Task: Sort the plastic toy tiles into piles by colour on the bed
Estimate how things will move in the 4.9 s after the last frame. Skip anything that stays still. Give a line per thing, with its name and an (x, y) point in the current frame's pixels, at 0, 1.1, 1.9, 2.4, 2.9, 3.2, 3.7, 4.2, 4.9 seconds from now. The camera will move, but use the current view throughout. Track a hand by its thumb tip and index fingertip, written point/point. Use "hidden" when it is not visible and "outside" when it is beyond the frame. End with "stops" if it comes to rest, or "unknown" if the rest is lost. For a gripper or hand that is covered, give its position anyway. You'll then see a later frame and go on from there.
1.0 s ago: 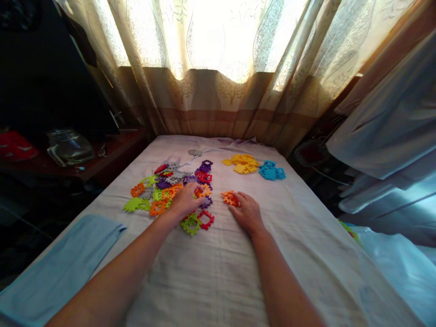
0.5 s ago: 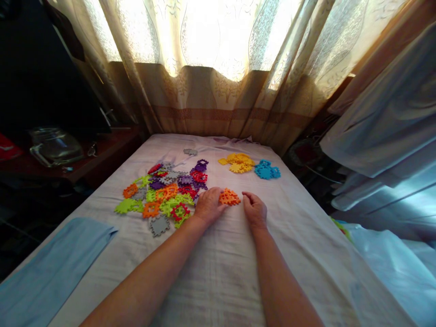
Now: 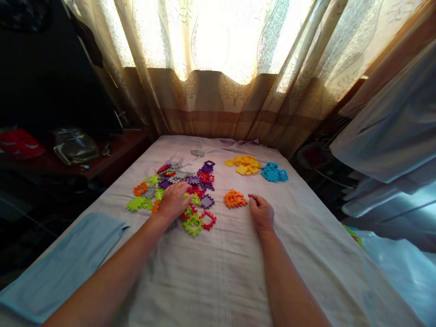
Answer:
orange tile: hidden (194, 187) (225, 193) (225, 193) (225, 193) hidden hidden hidden hidden
orange tile: hidden hidden (179, 190) (179, 190) (178, 184) (211, 191) (233, 194) hidden hidden
left hand: (190, 196)/(191, 189) (192, 192)/(192, 191) (219, 200)/(220, 194) (177, 196)/(179, 190) (179, 185)/(179, 185) (210, 195)/(210, 194) (235, 205)/(234, 199) (185, 202)/(185, 195) (164, 213)/(162, 202)

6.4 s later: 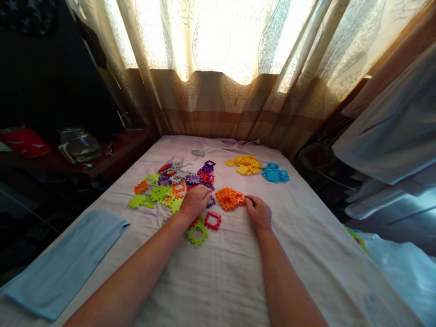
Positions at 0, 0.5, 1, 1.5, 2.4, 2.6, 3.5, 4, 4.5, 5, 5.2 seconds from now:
orange tile: (178, 194) (178, 194) (178, 194) (174, 193) (210, 205) (226, 197) (239, 197) hidden hidden hidden hidden
orange square frame tile: (179, 186) (179, 186) (179, 186) (179, 186) (179, 186) (179, 186) (180, 187) (202, 194) (223, 195) (242, 191) (241, 196)
left hand: (209, 194)/(212, 193) (167, 203)/(168, 201) (172, 200)/(175, 195) (172, 200)/(171, 191) (207, 201)/(207, 201) (196, 193)/(198, 190) (178, 192)/(178, 192) (195, 200)/(197, 198) (211, 207)/(215, 200) (143, 189)/(142, 182) (140, 193)/(135, 184)
right hand: (248, 199)/(243, 198) (247, 200)/(243, 198) (247, 200)/(243, 198) (247, 200)/(243, 198) (214, 205)/(212, 207) (234, 193)/(231, 196) (246, 201)/(246, 200) (237, 199)/(234, 198) (226, 200)/(227, 192) (246, 196)/(247, 191) (242, 198)/(240, 195)

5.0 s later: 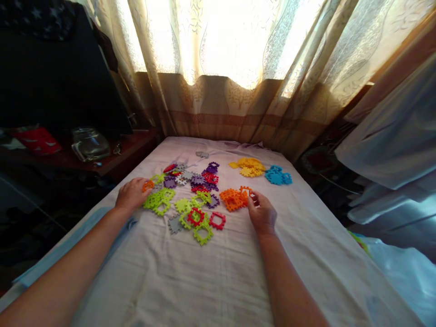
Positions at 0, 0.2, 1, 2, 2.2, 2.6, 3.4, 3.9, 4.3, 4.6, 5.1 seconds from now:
pile of orange tiles: (233, 200) (233, 200) (233, 200) (233, 200) (231, 197) (226, 184) (227, 173) (219, 164) (217, 161) (215, 160) (221, 162)
orange square tile: (148, 185) (147, 186) (176, 186) (226, 195) hidden hidden hidden hidden hidden hidden hidden
grey tile: (202, 154) (202, 154) (202, 154) (202, 154) (202, 154) (202, 154) (202, 154) (202, 154) (202, 154) (202, 154) (193, 156)
left hand: (150, 188)/(148, 181) (147, 191)/(141, 183) (175, 193)/(171, 180) (218, 237)/(222, 223) (208, 222)/(211, 213) (202, 199)/(204, 191) (209, 172)/(212, 170) (202, 174)/(204, 171) (202, 175)/(204, 171) (202, 174)/(204, 173) (186, 157)/(190, 158)
right hand: (250, 197)/(250, 192) (246, 199)/(244, 196) (242, 198)/(238, 197) (242, 200)/(247, 193) (225, 209)/(235, 190) (222, 194)/(227, 182) (220, 186)/(223, 178) (212, 171)/(217, 166) (210, 166)/(215, 163) (211, 159)/(212, 157) (194, 157)/(193, 158)

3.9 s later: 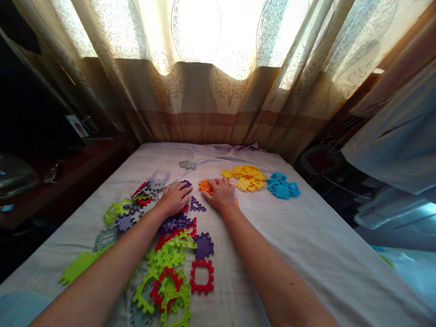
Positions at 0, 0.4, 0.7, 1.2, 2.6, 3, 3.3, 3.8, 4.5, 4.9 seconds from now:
pile of orange tiles: (211, 188) (207, 181) (206, 179) (213, 180) (203, 179) stops
grey tile: (187, 164) (187, 164) (187, 164) (176, 170) (175, 182) (175, 182) hidden hidden hidden hidden
pile of mixed-colour tiles: (153, 241) (153, 241) (153, 241) (153, 241) (153, 241) (153, 241) (155, 238) (160, 253) (152, 264) (147, 250)
left hand: (189, 196)/(192, 189) (188, 196)/(192, 189) (189, 196)/(191, 192) (164, 178)/(169, 177) (167, 179)/(168, 174) (167, 177)/(170, 174) (144, 182)/(143, 180) (143, 209)/(147, 198) (147, 307)/(145, 260) (135, 305)/(135, 266)
right hand: (202, 191)/(208, 181) (198, 182)/(205, 176) (199, 172)/(200, 169) (177, 170)/(176, 171) (211, 175)/(214, 170) (204, 190)/(210, 177) (182, 194)/(181, 185) (172, 204)/(173, 203) outside/(169, 298) (186, 259)/(184, 237)

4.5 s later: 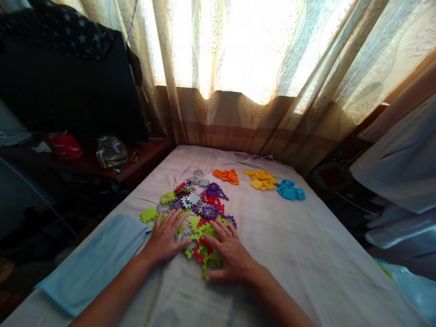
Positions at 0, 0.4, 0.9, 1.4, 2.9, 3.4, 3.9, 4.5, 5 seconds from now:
pile of mixed-colour tiles: (191, 218) (188, 209) (196, 202) (198, 203) (194, 200) stops
red square frame tile: (225, 232) (225, 232) (225, 232) (225, 232) (225, 232) (225, 232) (225, 232) (227, 236) (217, 246)
lime green triangle tile: hidden hidden hidden (236, 210) (236, 210) (235, 209) (257, 217) (261, 220) (261, 220)
left hand: (188, 239)/(186, 215) (183, 234)/(182, 215) (200, 216)/(193, 203) (193, 230)/(193, 216) (186, 221)/(189, 214) (184, 222)/(188, 214) stops
right hand: (206, 283)/(203, 235) (213, 219)/(212, 206) (203, 229)/(209, 210) (211, 239)/(212, 217) (236, 218)/(240, 206) (235, 212)/(236, 208) (264, 215)/(266, 213) (228, 229)/(234, 221) (230, 220)/(230, 213)

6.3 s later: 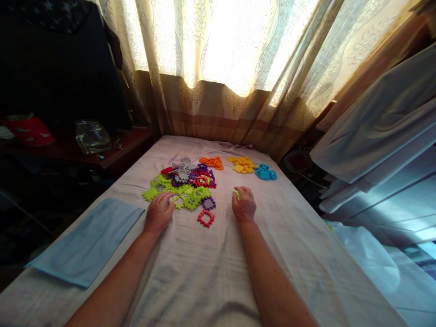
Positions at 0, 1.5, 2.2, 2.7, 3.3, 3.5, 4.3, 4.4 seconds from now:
lime green tile: hidden (204, 195) (204, 195) (204, 194) (242, 193) stops
right hand: (236, 194)/(234, 189) (250, 193)/(247, 191) (206, 202)/(205, 193) (204, 202)/(204, 198) (247, 194)/(249, 194) (244, 194)/(246, 192) (187, 215)/(191, 208) (189, 212)/(192, 205)

